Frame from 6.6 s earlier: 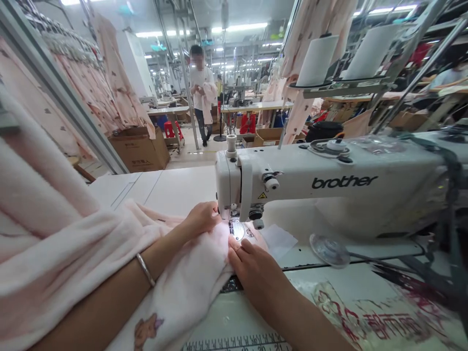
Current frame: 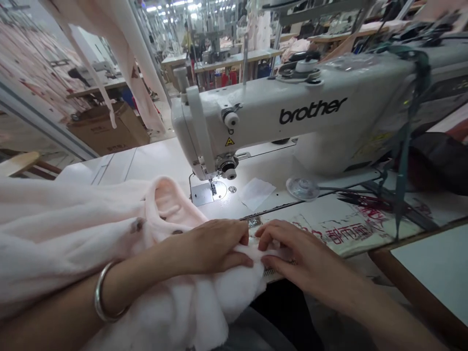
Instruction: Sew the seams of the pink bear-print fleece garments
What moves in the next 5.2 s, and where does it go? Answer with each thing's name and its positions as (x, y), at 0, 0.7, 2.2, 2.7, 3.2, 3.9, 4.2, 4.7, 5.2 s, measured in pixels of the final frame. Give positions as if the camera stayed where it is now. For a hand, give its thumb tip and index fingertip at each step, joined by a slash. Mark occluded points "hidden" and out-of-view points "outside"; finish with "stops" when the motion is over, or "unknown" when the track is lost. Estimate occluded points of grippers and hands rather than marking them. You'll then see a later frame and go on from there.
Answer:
pink bear-print fleece garment: (135, 253) (147, 237) (131, 235) (132, 245) (127, 247) (135, 237) (133, 232) (126, 233) (82, 253)
left hand: (252, 263)/(245, 249) (242, 242)/(243, 242) (211, 189)/(210, 191) (209, 188)/(208, 189) stops
right hand: (269, 254)/(265, 253) (262, 243)/(260, 241) unknown

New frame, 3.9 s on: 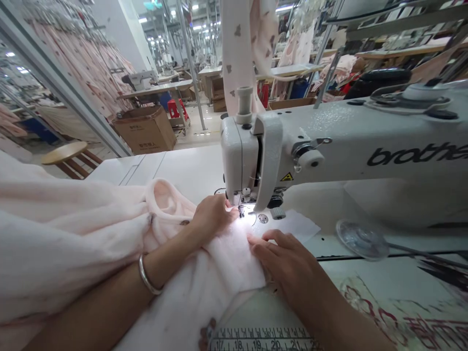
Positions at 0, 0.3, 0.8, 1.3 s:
pink bear-print fleece garment: (150, 258) (149, 251) (143, 252) (96, 278)
right hand: (267, 253)/(257, 267) (260, 256)/(252, 270) (252, 253)/(239, 250) (237, 277)/(217, 261)

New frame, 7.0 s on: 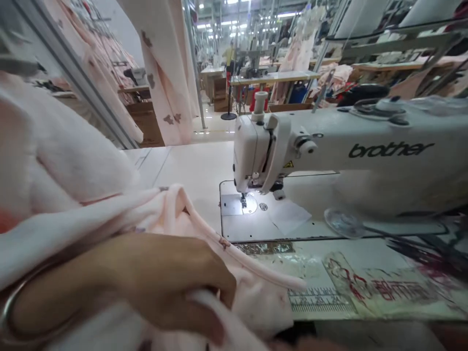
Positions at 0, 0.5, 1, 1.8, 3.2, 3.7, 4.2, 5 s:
pink bear-print fleece garment: (124, 219) (131, 260) (156, 245) (166, 246) (168, 241) (171, 246) (173, 251) (173, 238)
left hand: (217, 332)/(224, 321) (237, 259)/(236, 252) (271, 275)/(264, 259) (273, 269)/(267, 268) (245, 205)/(243, 204) unknown

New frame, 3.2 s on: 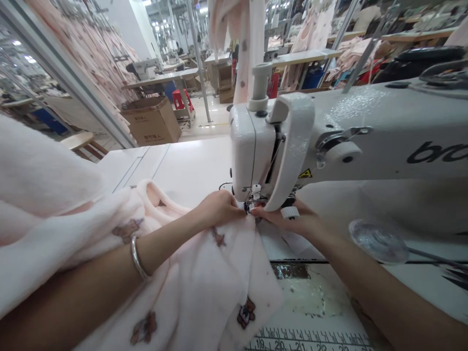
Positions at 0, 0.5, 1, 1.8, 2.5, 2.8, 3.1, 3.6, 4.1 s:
pink bear-print fleece garment: (154, 258) (155, 265) (157, 273) (157, 257) (156, 253) (154, 265) (153, 268) (39, 303) outside

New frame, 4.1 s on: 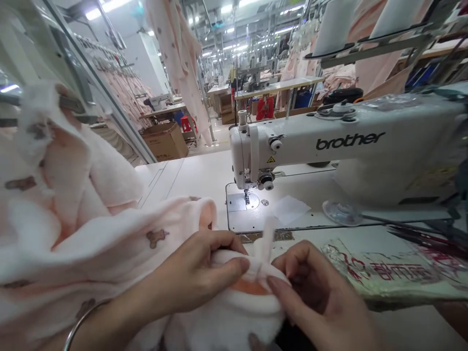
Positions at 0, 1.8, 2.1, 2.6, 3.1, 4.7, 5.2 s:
pink bear-print fleece garment: (132, 249) (150, 124) (150, 124) (150, 124) (150, 124) hidden hidden
pink bear-print fleece garment: hidden (35, 330) hidden hidden (57, 312) (142, 266) (149, 207)

